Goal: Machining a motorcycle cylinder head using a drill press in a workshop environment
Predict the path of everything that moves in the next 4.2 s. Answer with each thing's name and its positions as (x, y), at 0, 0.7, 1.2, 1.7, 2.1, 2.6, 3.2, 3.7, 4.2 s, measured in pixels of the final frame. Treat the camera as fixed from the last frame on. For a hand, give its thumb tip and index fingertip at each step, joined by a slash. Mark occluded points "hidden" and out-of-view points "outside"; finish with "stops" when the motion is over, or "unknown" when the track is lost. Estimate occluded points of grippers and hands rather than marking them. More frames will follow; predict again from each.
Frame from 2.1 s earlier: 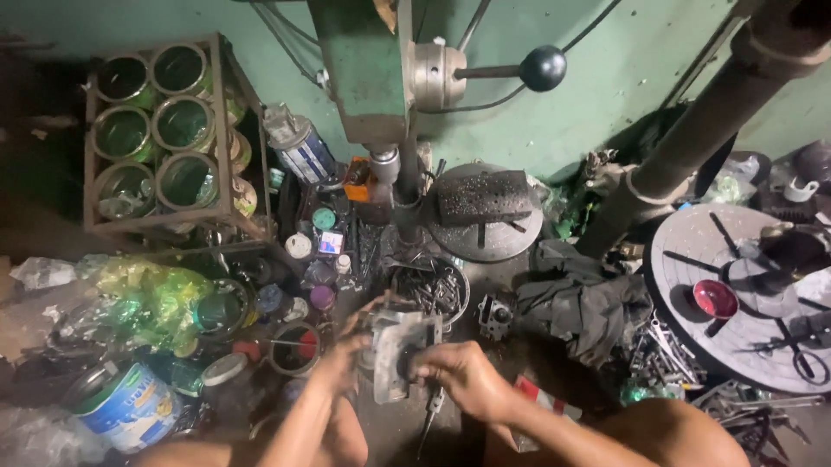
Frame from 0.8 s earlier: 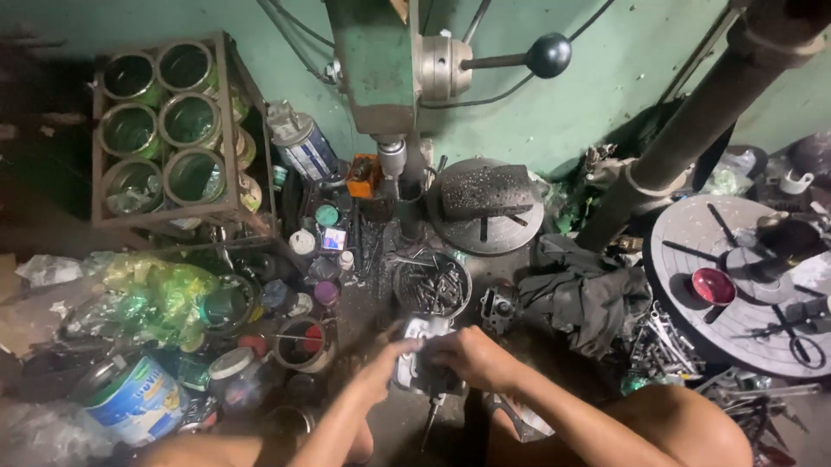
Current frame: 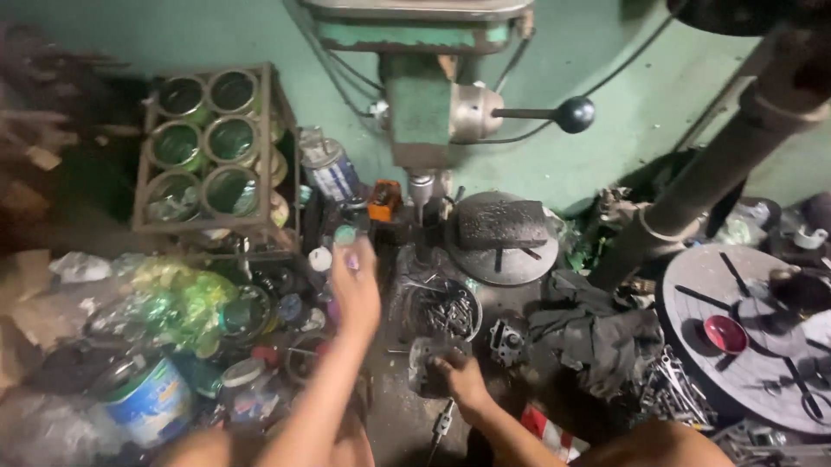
aluminium motorcycle cylinder head: (435, 366) (430, 392) stops
left hand: (369, 245)/(373, 256) (425, 197)/(421, 172) (454, 173)/(431, 149) (398, 205)/(404, 198) (434, 221)/(431, 210) (422, 252)/(424, 246) (415, 247)/(415, 229) (392, 274)/(399, 257) (371, 280)/(376, 260)
right hand: (435, 361)/(429, 358) (427, 388)/(427, 387) (422, 342)/(425, 344) (443, 251)/(443, 245) (449, 221)/(449, 214) (433, 227)/(432, 219) (439, 235)/(437, 232) (453, 325)/(452, 329) (428, 310)/(438, 303)

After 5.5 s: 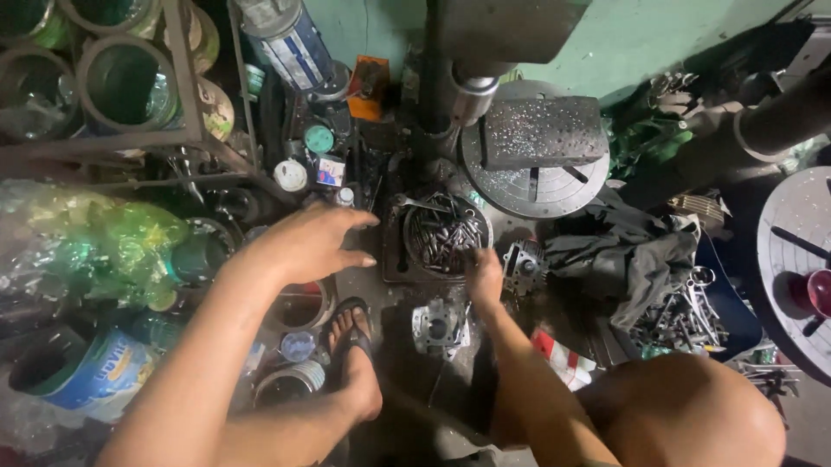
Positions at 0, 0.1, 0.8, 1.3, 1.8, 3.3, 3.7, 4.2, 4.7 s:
small thin metal tool: hidden (461, 242) (425, 226) (462, 238) (460, 199) (460, 174) stops
left hand: (368, 262)/(367, 222) (369, 262)/(367, 222) (413, 245)/(409, 225) (451, 249)/(452, 214) (443, 208)/(436, 186) (459, 180)/(453, 166) (445, 170)/(442, 160) stops
right hand: (468, 260)/(471, 257) (450, 257)/(451, 254) (433, 234)/(440, 222) (480, 258)/(474, 206) (511, 211)/(483, 174) (468, 182)/(465, 170) (466, 181)/(466, 172) (466, 177)/(470, 175) (464, 179)/(469, 179)

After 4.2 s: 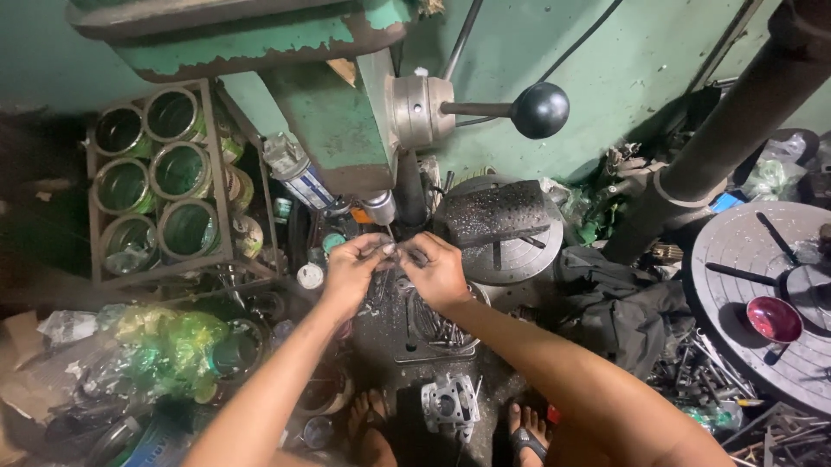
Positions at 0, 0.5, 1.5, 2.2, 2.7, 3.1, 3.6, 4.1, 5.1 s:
right hand: (401, 253)/(401, 251) (399, 255)/(400, 254) (395, 253)/(397, 249) (398, 255)/(402, 254) (395, 256)/(402, 252) (398, 254)/(403, 251) (397, 253)/(400, 249) (397, 247)/(397, 249) (398, 236)/(397, 233)

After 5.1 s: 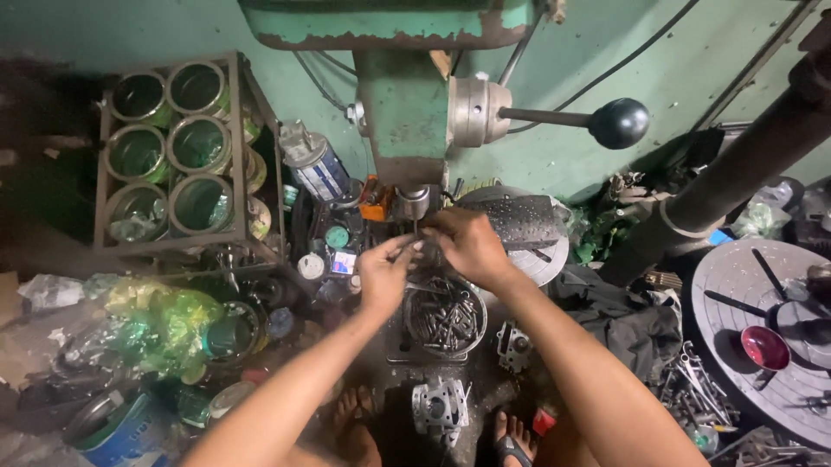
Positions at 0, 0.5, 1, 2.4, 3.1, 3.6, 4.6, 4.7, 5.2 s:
aluminium motorcycle cylinder head: (439, 407) (439, 407) (439, 407) (439, 407) (439, 407) (428, 399) (454, 386) (441, 369) (409, 364)
small thin metal tool: (423, 233) (428, 216) (430, 240) (452, 224) hidden hidden hidden hidden hidden
left hand: (419, 247)/(419, 239) (411, 225)/(419, 224) (428, 243)/(433, 239) (345, 131)/(321, 107) (396, 374)/(392, 388) (413, 393)/(409, 397) (449, 358)/(449, 354) (422, 355)/(431, 367) (382, 339)/(388, 331)
right hand: (426, 232)/(424, 229) (425, 212)/(416, 197) (425, 241)/(423, 228) (449, 223)/(457, 219) (469, 305)/(471, 312) (441, 411)/(428, 410) (461, 389)/(455, 382) (468, 406)/(461, 396) (519, 325)/(500, 330)

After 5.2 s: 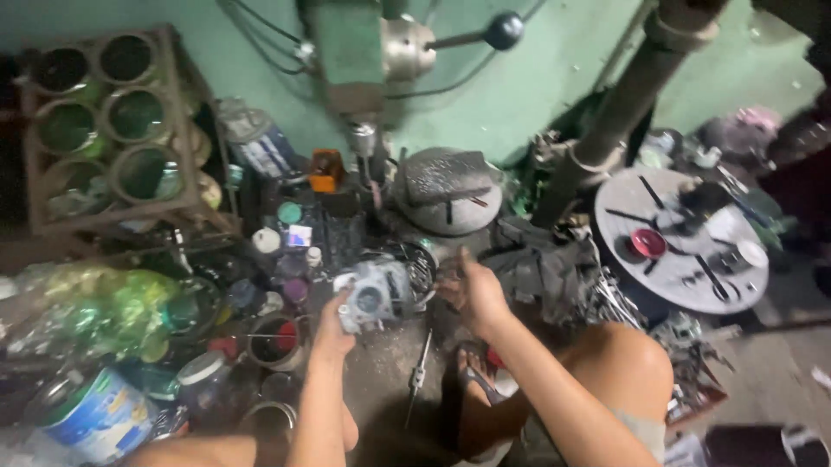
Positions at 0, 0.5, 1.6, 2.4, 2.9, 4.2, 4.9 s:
aluminium motorcycle cylinder head: (375, 296) (418, 321) (404, 371) (407, 358) stops
left hand: (348, 284)/(352, 280) (394, 300)/(404, 270) (362, 192)/(365, 177) (365, 191)/(369, 187) (367, 189)/(371, 183) (360, 186)/(360, 170) (355, 213)/(358, 188)
right hand: (465, 247)/(451, 261) (438, 281)/(424, 284) (400, 354)/(418, 337) (361, 177)/(361, 170) (362, 175)/(361, 167) (369, 175)/(377, 175) (398, 368)/(405, 342)

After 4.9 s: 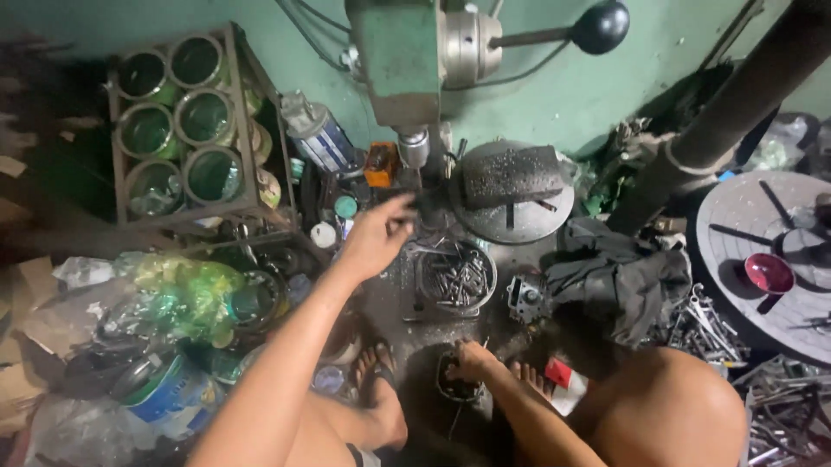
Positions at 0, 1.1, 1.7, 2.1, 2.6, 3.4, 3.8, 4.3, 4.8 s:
aluminium motorcycle cylinder head: (460, 376) (436, 283) (440, 258) (424, 232) (426, 191) (429, 188) (429, 184) (431, 179) (427, 171)
left hand: (412, 229)/(416, 200) (402, 227)/(407, 249) (415, 242)/(413, 263) (410, 210)/(403, 216) (403, 175)/(405, 187) (404, 173)/(407, 181) (408, 169)/(411, 183) (411, 156)/(414, 175) (411, 155)/(416, 172)
right hand: (452, 376)/(460, 349) (452, 305)/(457, 248) (433, 271)/(467, 243) (439, 206)/(458, 224) (430, 177)/(433, 190) (434, 170)/(435, 187) (435, 170)/(432, 192) (437, 167)/(433, 190) (434, 160)/(438, 185)

